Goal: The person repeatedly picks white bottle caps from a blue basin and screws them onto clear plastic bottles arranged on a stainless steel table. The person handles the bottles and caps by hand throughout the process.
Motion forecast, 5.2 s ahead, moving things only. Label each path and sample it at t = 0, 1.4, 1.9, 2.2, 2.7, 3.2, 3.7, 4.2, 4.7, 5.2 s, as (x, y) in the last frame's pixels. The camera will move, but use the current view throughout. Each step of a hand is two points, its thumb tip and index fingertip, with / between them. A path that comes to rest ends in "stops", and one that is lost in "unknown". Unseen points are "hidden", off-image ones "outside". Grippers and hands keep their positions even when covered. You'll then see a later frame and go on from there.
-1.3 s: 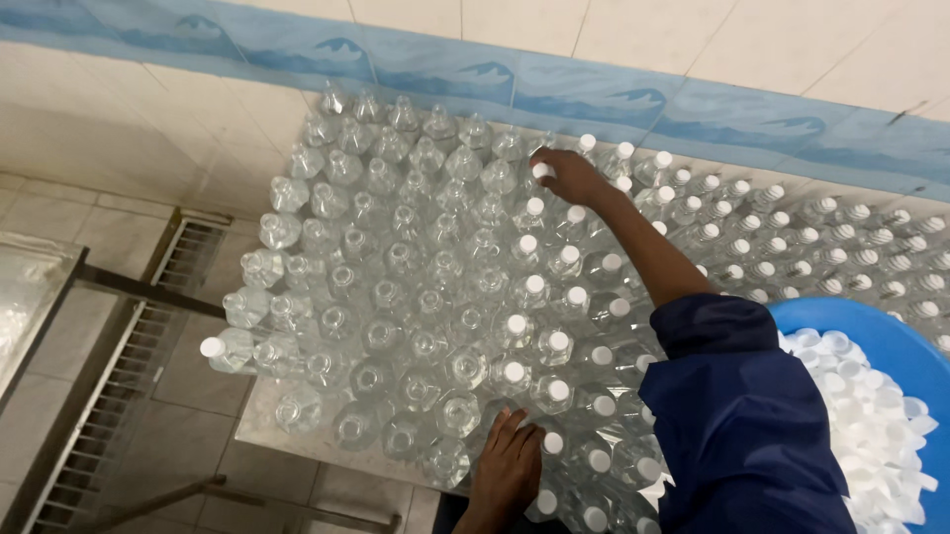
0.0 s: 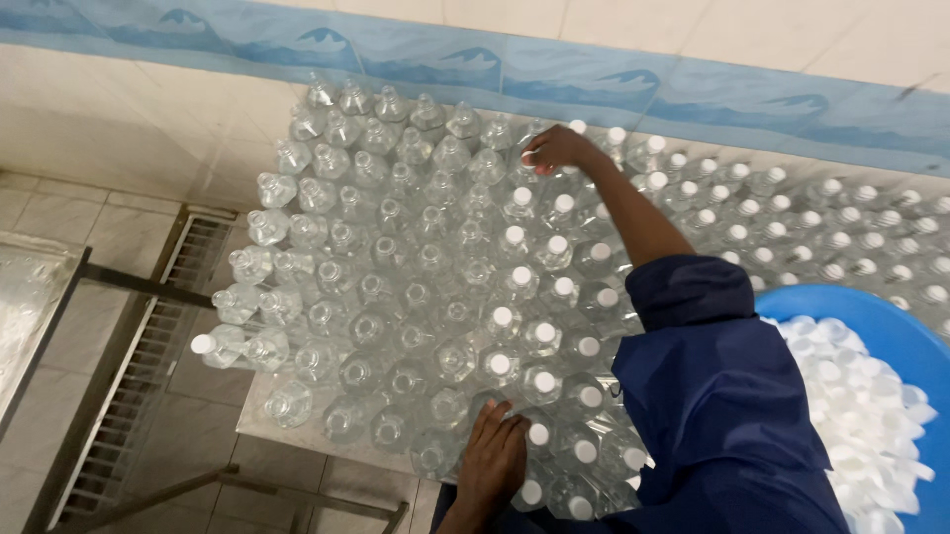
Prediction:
white bottle cap: hidden (610, 164) (540, 121) (536, 128) (536, 128) (535, 124) stops
white bottle cap: hidden hidden hidden hidden hidden hidden hidden hidden (740, 406) (446, 439)
left hand: (519, 433)/(529, 424) (525, 434)/(533, 422) (517, 438)/(529, 425) (519, 441)/(531, 426) (519, 441)/(526, 426) (513, 436)/(525, 423) (518, 428)/(529, 420) (513, 430)/(531, 413) (417, 515)/(421, 490) (437, 491)/(410, 458)
right hand: (524, 159)/(525, 159) (599, 172)/(607, 157) (532, 128)/(538, 119) (524, 117)/(534, 122) (539, 126)/(532, 122) (530, 116)/(536, 117) (789, 321)/(768, 312) (748, 328)/(747, 314) (761, 445)/(744, 415) (445, 465)/(430, 445)

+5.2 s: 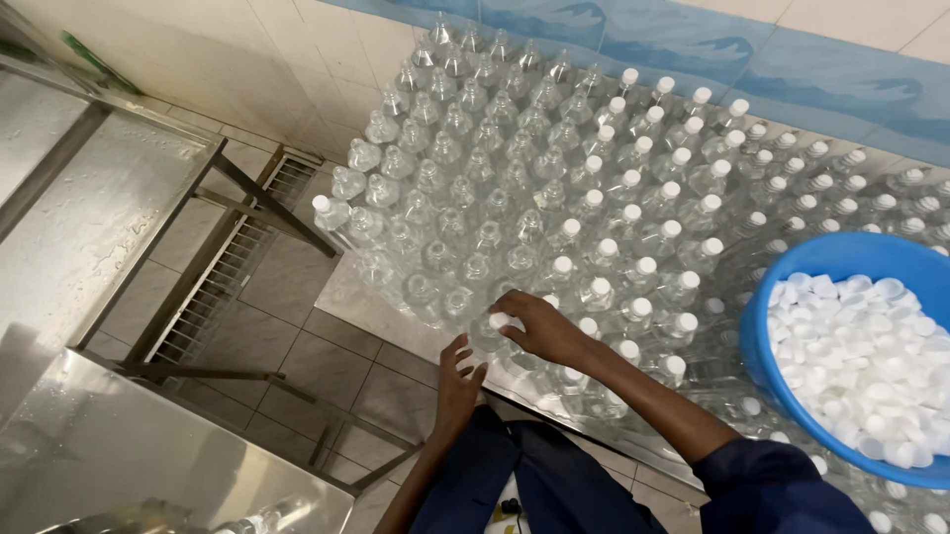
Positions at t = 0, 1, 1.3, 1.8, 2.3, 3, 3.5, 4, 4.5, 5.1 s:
white bottle cap: hidden hidden hidden hidden hidden (692, 243) (505, 286) stops
left hand: (483, 363)/(464, 335) (489, 349)/(469, 331) stops
right hand: (500, 328)/(489, 312) (478, 328)/(474, 326) (479, 324)/(474, 322) (683, 294)/(657, 270) (789, 322)/(766, 301) (679, 263)/(677, 241) (501, 298)/(493, 280) (494, 284)/(495, 285) (500, 284)/(493, 285) (661, 276)/(649, 254)

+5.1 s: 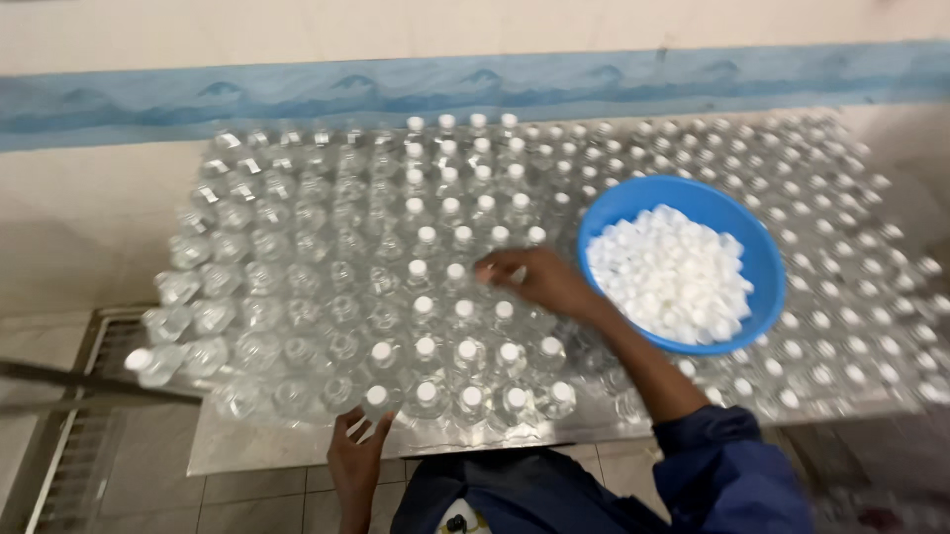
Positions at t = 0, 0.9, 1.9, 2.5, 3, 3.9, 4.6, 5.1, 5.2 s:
white bottle cap: hidden hidden (507, 273) (378, 308) stops
right hand: (491, 281)/(475, 266) (642, 267)/(610, 272) (507, 284)/(487, 268) (378, 323)/(365, 314) (370, 316)/(370, 311) (367, 313)/(371, 321) (596, 270)/(593, 274) (617, 274)/(609, 256) (616, 268)/(611, 250)

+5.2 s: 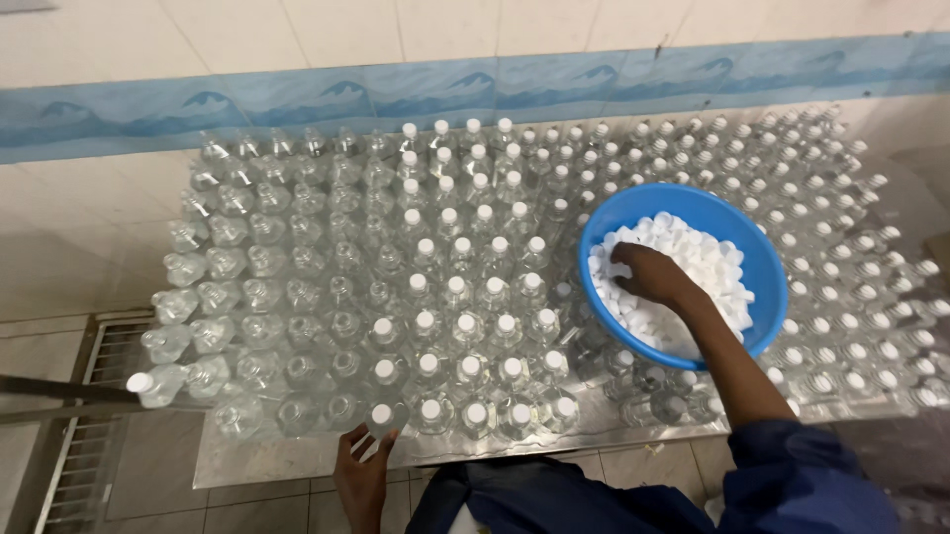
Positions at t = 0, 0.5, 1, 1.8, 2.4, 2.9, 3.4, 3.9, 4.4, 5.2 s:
white bottle cap: hidden hidden hidden hidden hidden hidden hidden (654, 217) (392, 245) (387, 253)
right hand: (617, 279)/(612, 261) (636, 260)/(637, 243) (392, 292)/(379, 278) (366, 294)/(371, 294) (366, 291)/(374, 292) (613, 240)/(611, 247) (634, 261)/(634, 253) (650, 218)/(647, 214) (392, 256)/(380, 246) (376, 251)/(383, 255)

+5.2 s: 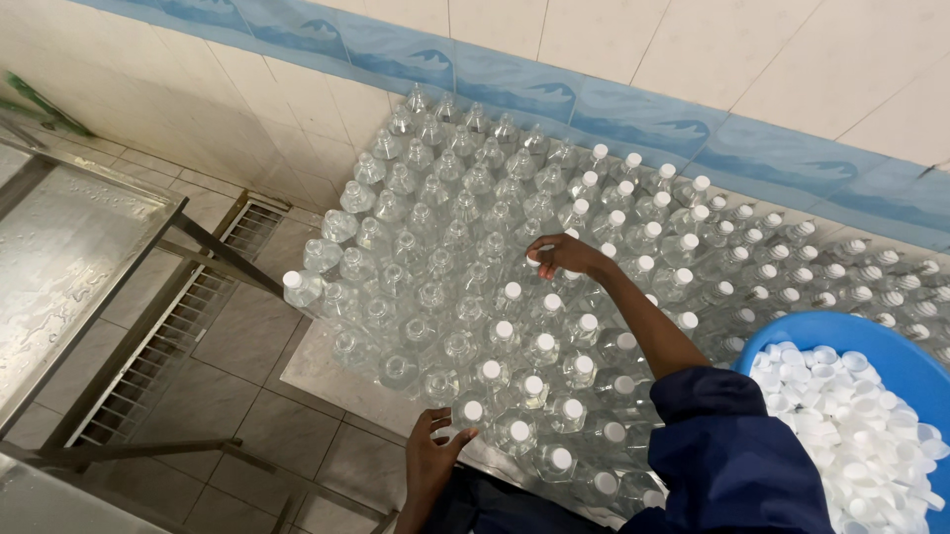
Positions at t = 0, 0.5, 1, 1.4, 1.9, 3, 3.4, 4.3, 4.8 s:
white bottle cap: hidden hidden hidden hidden (841, 328) (537, 217) stops
right hand: (526, 253)/(528, 259) (533, 255)/(529, 255) (796, 340)/(786, 350) (772, 373)/(764, 362) (833, 329)/(829, 318) (525, 219)/(529, 216) (526, 219)/(527, 221) (647, 274)/(638, 263) (766, 379)/(770, 359)

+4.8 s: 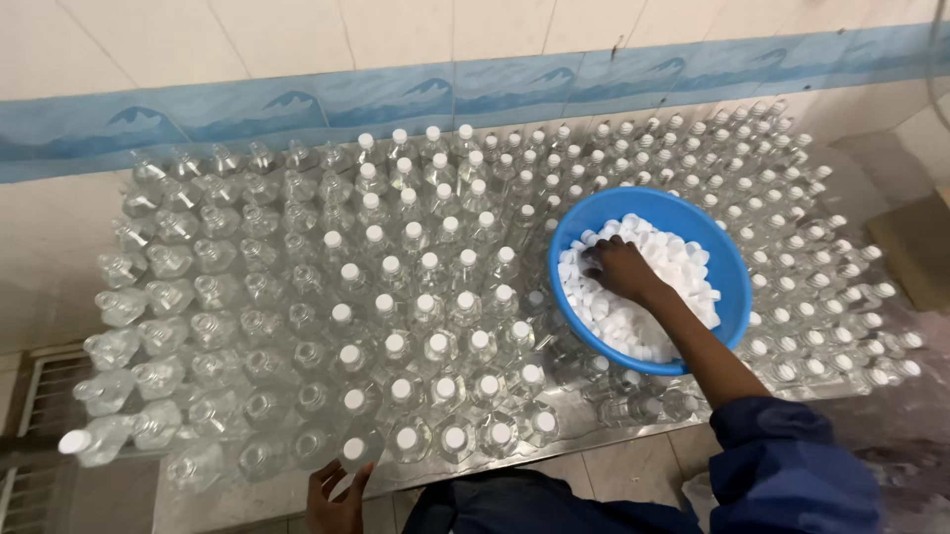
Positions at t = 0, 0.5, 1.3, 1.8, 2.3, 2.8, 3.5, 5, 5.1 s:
white bottle cap: hidden (588, 240) (292, 453) (299, 450) stops
white bottle cap: hidden hidden hidden hidden hidden hidden (590, 231) (309, 399) (312, 398)
left hand: (370, 460)/(341, 466) (361, 464)/(334, 460) (319, 484)/(282, 469) (311, 481)/(297, 461) (326, 469)/(304, 457) (316, 465)/(309, 457) (349, 469)/(297, 457) (364, 476)/(295, 465) (365, 475)/(296, 466)
right hand: (586, 272)/(583, 254) (580, 250)/(589, 235) (295, 468)/(287, 450) (292, 455)/(298, 451) (303, 447)/(295, 426) (586, 276)/(588, 258) (589, 244)/(583, 224) (292, 409)/(298, 408) (296, 404)/(302, 407)

